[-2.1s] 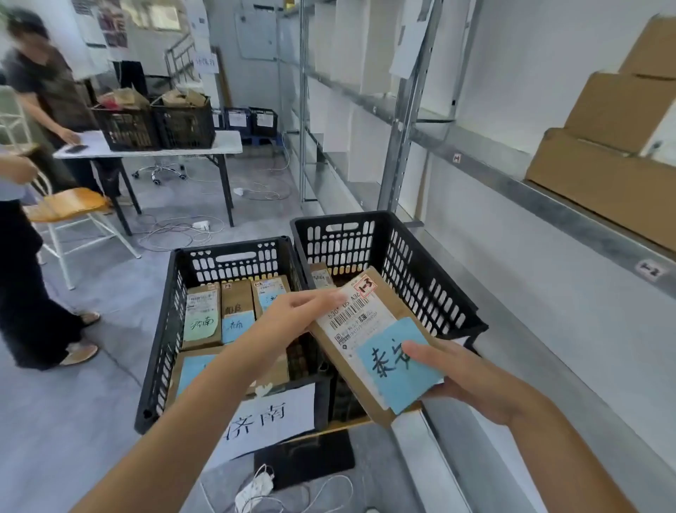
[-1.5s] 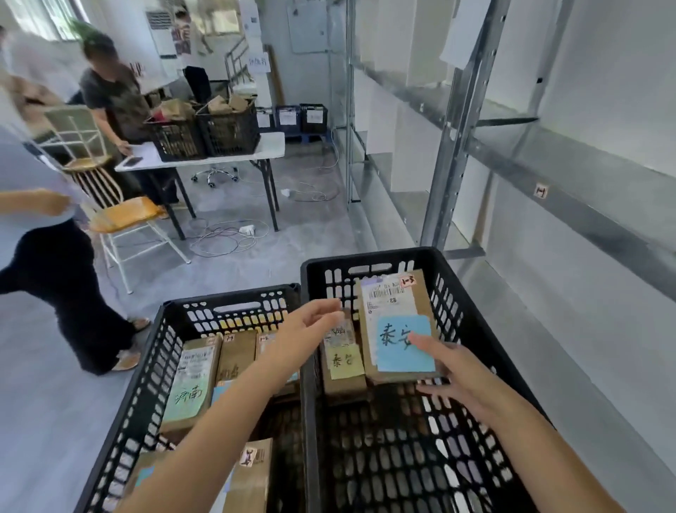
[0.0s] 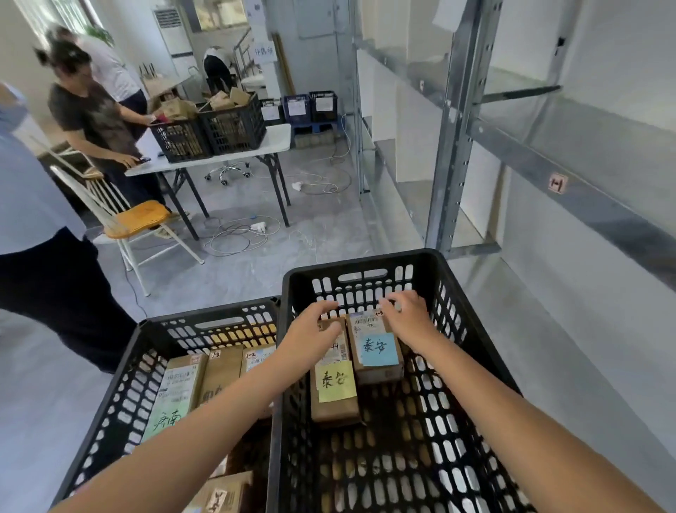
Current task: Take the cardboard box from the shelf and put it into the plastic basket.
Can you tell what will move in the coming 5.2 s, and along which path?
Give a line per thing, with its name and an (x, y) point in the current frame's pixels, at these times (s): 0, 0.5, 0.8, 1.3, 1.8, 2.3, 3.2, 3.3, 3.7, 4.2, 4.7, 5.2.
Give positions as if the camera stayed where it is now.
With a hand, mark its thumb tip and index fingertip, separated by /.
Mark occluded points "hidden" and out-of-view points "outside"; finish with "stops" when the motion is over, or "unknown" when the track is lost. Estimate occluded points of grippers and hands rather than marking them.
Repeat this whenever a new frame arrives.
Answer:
left hand: (339, 321)/(339, 301) (339, 333)/(339, 289) (328, 405)/(323, 339) outside unknown
right hand: (382, 300)/(387, 297) (406, 307)/(420, 269) (379, 384)/(411, 315) outside unknown

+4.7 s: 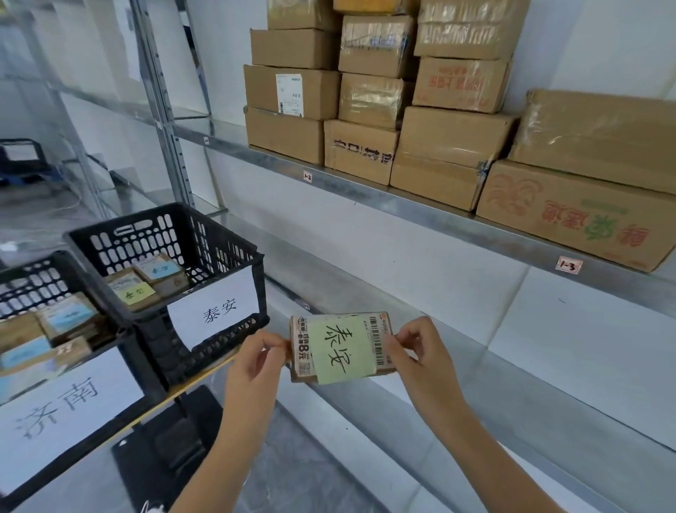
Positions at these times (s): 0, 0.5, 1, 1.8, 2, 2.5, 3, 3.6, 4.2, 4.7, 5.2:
small cardboard box with green note: (341, 346) (283, 321) (164, 255) (176, 234) (177, 237) (181, 241) (185, 255) (188, 260) stops
left hand: (278, 352)/(290, 356) (247, 330)/(238, 321) (136, 277)/(120, 263) (107, 259)/(101, 238) (118, 246)/(115, 226) (142, 242)/(136, 225) (146, 241)/(141, 226) (147, 240)/(145, 227) (136, 227)/(139, 217) (149, 233)/(153, 206) (239, 228)/(253, 186)
right hand: (387, 335)/(400, 345) (320, 322)/(323, 308) (172, 263)/(178, 270) (180, 230)/(184, 235) (182, 229)/(187, 233) (183, 241)/(186, 230) (193, 253)/(198, 247) (190, 266)/(200, 262) (176, 218)/(180, 211) (184, 234)/(189, 216) (266, 218)/(286, 180)

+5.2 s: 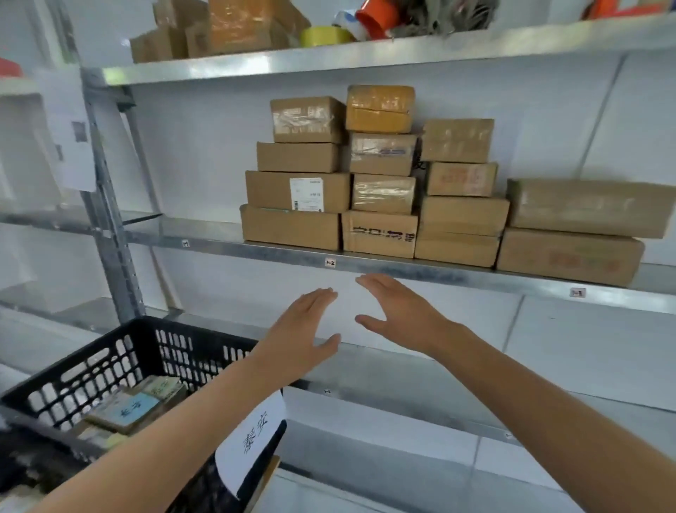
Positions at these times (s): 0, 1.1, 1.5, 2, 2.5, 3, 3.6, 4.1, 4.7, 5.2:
long cardboard box with blue shield logo: (589, 207) (616, 198) (617, 201) outside (598, 259) (427, 391) (330, 444) (211, 486) outside outside
left hand: (339, 332)/(337, 288) (554, 210)/(529, 184) (551, 196)/(515, 181) (564, 198)/(564, 181) (454, 272)/(447, 279) (344, 441)/(351, 425) outside outside outside outside
right hand: (355, 315)/(356, 275) (639, 207)/(654, 181) (651, 205)/(640, 211) outside (636, 237)/(622, 261) (439, 354)/(432, 350) (370, 387)/(381, 405) (281, 411)/(283, 421) (196, 439)/(202, 413) (38, 412)/(64, 416)

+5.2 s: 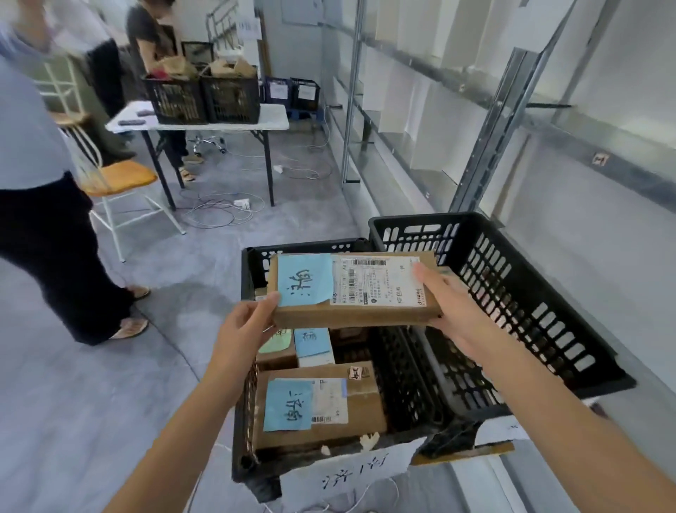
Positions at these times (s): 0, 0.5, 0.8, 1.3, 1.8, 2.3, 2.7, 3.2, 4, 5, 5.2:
long cardboard box with blue shield logo: (354, 288) (308, 281) stops
left hand: (281, 293)/(278, 308) (254, 301)/(262, 303) (262, 299)/(256, 296) (287, 301)/(283, 289) (314, 281)/(305, 253) (441, 325)/(438, 286) outside unknown
right hand: (412, 267)/(415, 275) (349, 255)/(357, 272) (341, 252)/(346, 269) (348, 251)/(342, 263) (352, 268)/(349, 248) (502, 323)/(513, 283) outside unknown

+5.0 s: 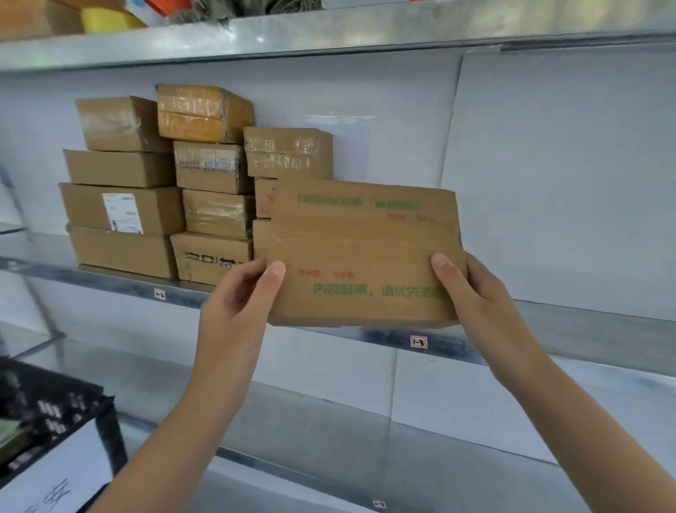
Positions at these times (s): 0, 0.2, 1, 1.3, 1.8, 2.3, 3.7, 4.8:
cardboard box with red and green print: (365, 254) (270, 289) outside outside outside outside outside outside
left hand: (273, 264)/(284, 263) (165, 309)/(185, 312) outside outside unknown
right hand: (443, 252)/(429, 249) (334, 276)/(333, 262) (42, 450)/(45, 447) (22, 451)/outside outside outside outside outside

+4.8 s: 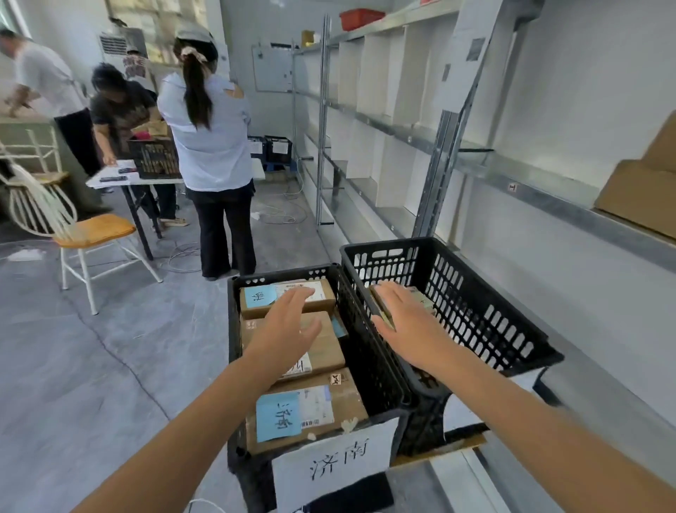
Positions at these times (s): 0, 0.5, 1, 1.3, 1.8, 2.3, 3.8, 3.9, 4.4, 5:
small taped cardboard box with yellow note: hidden hidden hidden hidden hidden hidden (575, 376) (566, 377) (567, 366) (511, 348)
left hand: (318, 314)/(314, 286) (429, 314)/(430, 271) outside outside outside outside (535, 373)/(535, 353) (522, 385)/(527, 361) (513, 364)/(516, 350) (486, 339)/(466, 364)
right hand: (373, 312)/(375, 282) (482, 322)/(490, 279) outside outside unknown

